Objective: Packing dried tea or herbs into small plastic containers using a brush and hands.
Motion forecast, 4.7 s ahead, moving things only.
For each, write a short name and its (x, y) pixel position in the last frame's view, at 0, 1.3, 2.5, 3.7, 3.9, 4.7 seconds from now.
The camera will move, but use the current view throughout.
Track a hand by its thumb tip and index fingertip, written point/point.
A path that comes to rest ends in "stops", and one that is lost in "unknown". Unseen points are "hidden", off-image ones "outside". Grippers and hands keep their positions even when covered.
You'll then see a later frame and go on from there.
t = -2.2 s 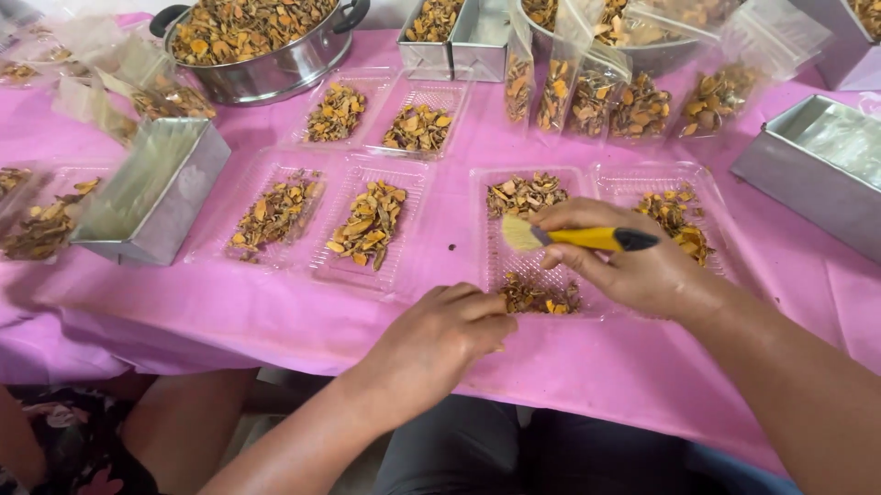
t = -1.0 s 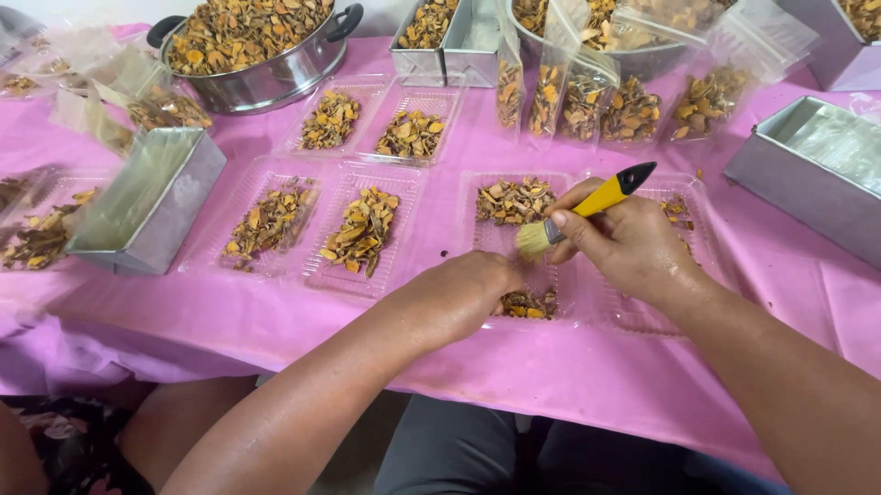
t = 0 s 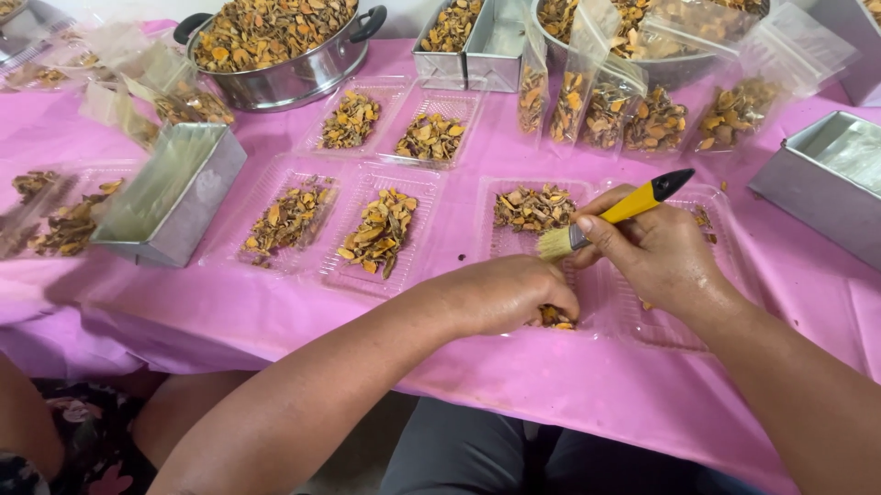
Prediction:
yellow-handled paintbrush: (615, 214) (695, 175) (669, 202) (712, 169) (709, 166) (698, 171)
small orange dried herb slice: hidden (547, 270) (528, 228) (505, 196) hidden hidden
left hand: (543, 324)/(581, 321) (544, 280)/(556, 266) (528, 242)/(528, 227) (509, 205)/(507, 190) (510, 183)/(522, 181) (493, 211)/(507, 215)
right hand: (583, 225)/(579, 218) (650, 171)/(637, 182) (628, 200)/(619, 213) (674, 164)/(672, 173) (670, 160)/(669, 171) (656, 166)/(645, 180)

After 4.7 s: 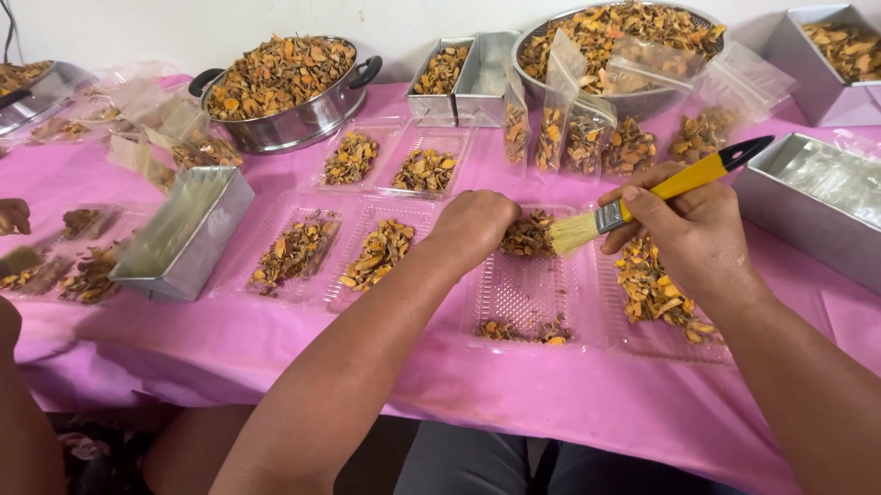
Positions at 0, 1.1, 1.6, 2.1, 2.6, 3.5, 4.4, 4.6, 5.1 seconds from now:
yellow-handled paintbrush: (661, 191) (641, 206) (620, 218) (614, 219) (609, 221) (607, 225) stops
left hand: (482, 236)/(496, 239) (538, 297)/(539, 297) (527, 288)/(543, 288) (531, 303)/(559, 302) (524, 316)/(559, 327) (522, 307)/(550, 312) (515, 323)/(540, 319) (475, 334)/(485, 339) (484, 332)/(498, 338)
right hand: (623, 189)/(615, 202) (607, 208)/(605, 216) (591, 224)/(586, 222) (585, 226)/(584, 225) (587, 227)/(584, 227) (587, 230)/(582, 226) (581, 238)/(578, 233) (576, 231)/(577, 237) (577, 232)/(577, 240)

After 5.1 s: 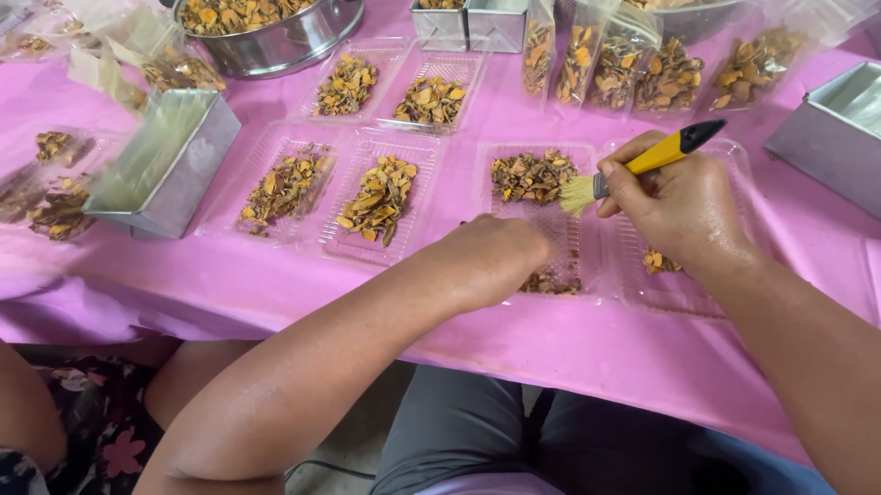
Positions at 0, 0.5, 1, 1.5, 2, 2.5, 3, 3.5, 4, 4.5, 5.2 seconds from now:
yellow-handled paintbrush: (641, 162) (638, 165) (639, 162) (638, 162) (638, 164) (674, 145) (682, 152) (675, 160) (708, 122) (695, 125) (688, 129)
small orange dried herb slice: hidden hidden hidden hidden hidden (546, 284) (531, 209) (528, 203) (517, 156) hidden hidden
left hand: (494, 275)/(510, 282) (515, 270)/(550, 290) (544, 268)/(548, 285) (517, 272)/(579, 284) (531, 289)/(569, 307) (543, 290)/(565, 290) (526, 210)/(534, 194) (521, 215)/(527, 198) (525, 161)/(523, 146) (514, 166)/(543, 139) (535, 172)/(548, 158)
right hand: (606, 166)/(604, 176) (602, 168)/(601, 178) (602, 165)/(601, 184) (604, 166)/(604, 187) (602, 165)/(603, 185) (629, 146)/(629, 153) (635, 153)/(619, 157) (628, 159)/(611, 170) (665, 116)/(656, 133) (650, 129)/(633, 165) (646, 133)/(630, 171)

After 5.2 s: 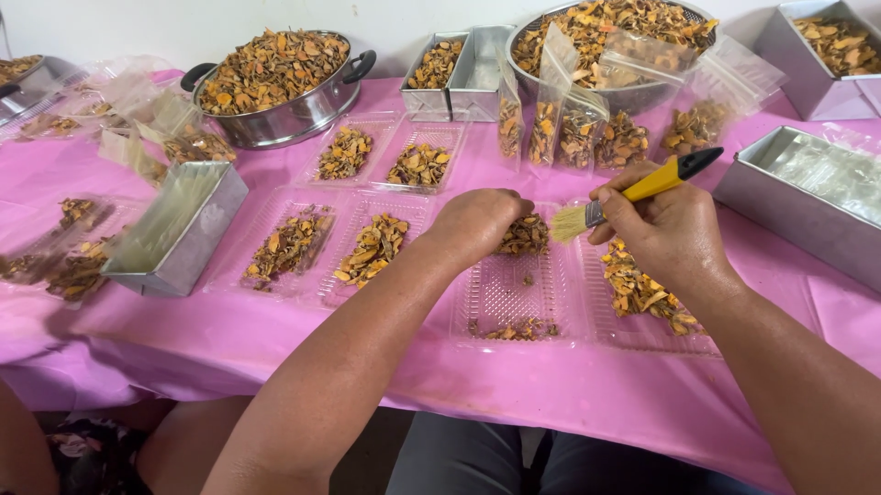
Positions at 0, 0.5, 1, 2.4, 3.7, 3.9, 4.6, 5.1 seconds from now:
yellow-handled paintbrush: (636, 191) (618, 203) (612, 207) (603, 216) (594, 219) (596, 220) (592, 224) (594, 217)
left hand: (514, 228)/(525, 215) (522, 282)/(525, 285) (516, 325)/(522, 335) (465, 318)/(496, 326) (489, 326)/(508, 339) (493, 331)/(527, 338) (510, 346)/(529, 355) (507, 344)/(515, 352)
right hand: (602, 195)/(592, 227) (589, 215)/(588, 213) (583, 216)/(579, 212) (580, 221)/(572, 219) (574, 229)/(569, 224) (572, 230)/(567, 226) stops

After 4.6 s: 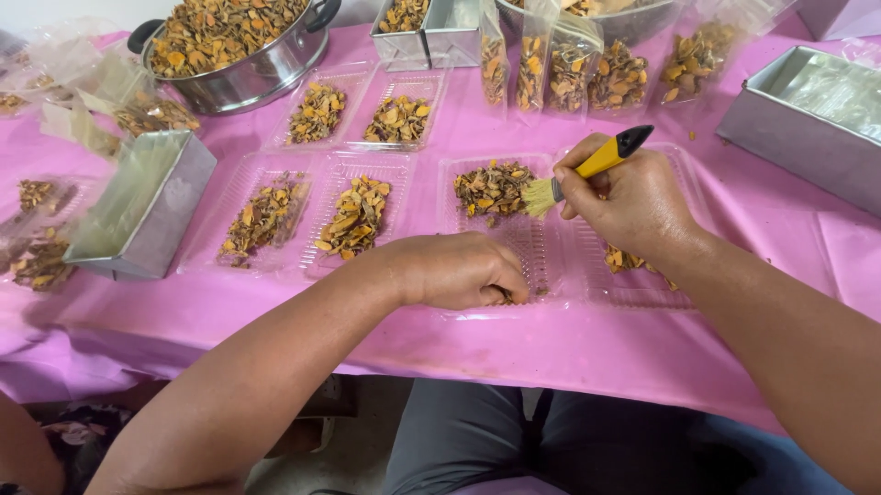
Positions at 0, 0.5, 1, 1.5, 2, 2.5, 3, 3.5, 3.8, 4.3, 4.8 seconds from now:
yellow-handled paintbrush: (588, 168) (591, 160) (617, 137) (599, 182) (654, 114) (647, 122) (630, 133) (613, 152) (608, 153) (603, 160) (607, 162)
pinch of dried herb bits: hidden hidden (510, 258) (486, 218) (476, 183) hidden hidden hidden hidden hidden hidden
left hand: (504, 306)/(525, 313) (501, 304)/(510, 311) (507, 263)/(524, 251) (483, 214)/(487, 206) (478, 179)/(478, 165) (476, 174)/(483, 172) (468, 196)/(465, 200) (477, 293)/(476, 296) (498, 295)/(508, 293) (508, 312)/(528, 312) (493, 303)/(501, 302)
right hand: (565, 181)/(560, 174) (567, 174)/(564, 177) (589, 156)/(583, 150) (563, 191)/(555, 190) (613, 119)/(607, 114) (610, 131)/(606, 127) (596, 149)/(590, 146) (579, 172)/(572, 166) (576, 173)/(570, 170) (572, 170)/(564, 163) (573, 172)/(567, 169)

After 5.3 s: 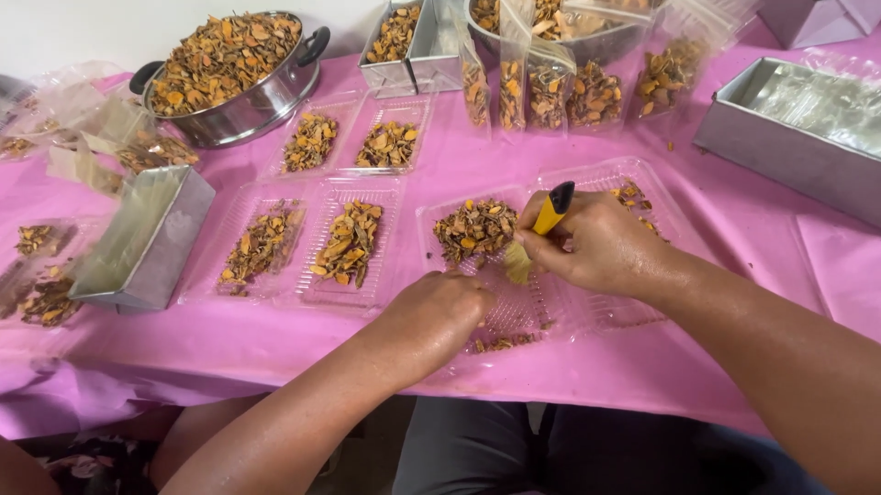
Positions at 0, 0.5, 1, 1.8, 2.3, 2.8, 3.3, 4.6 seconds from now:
yellow-handled paintbrush: (542, 227) (539, 227) (551, 217) (538, 274) (545, 210) (533, 214) (530, 216) (533, 206)
clear plastic clamshell container with dried herbs: (551, 256) (545, 255) (547, 250) (529, 240) (538, 239) (541, 237) (555, 240) (545, 254)
left hand: (478, 323)/(479, 328) (488, 356)/(483, 352) (499, 345)/(502, 322) (453, 372)/(473, 350) (515, 328)/(529, 317) (535, 329)/(547, 330) (538, 316)/(547, 325) (563, 334)/(570, 337)
right hand: (524, 234)/(519, 236) (518, 233)/(516, 231) (527, 231)/(520, 230) (512, 296)/(498, 297) (517, 221)/(507, 208) (507, 222)/(498, 216) (501, 225)/(496, 218) (509, 214)/(504, 210)

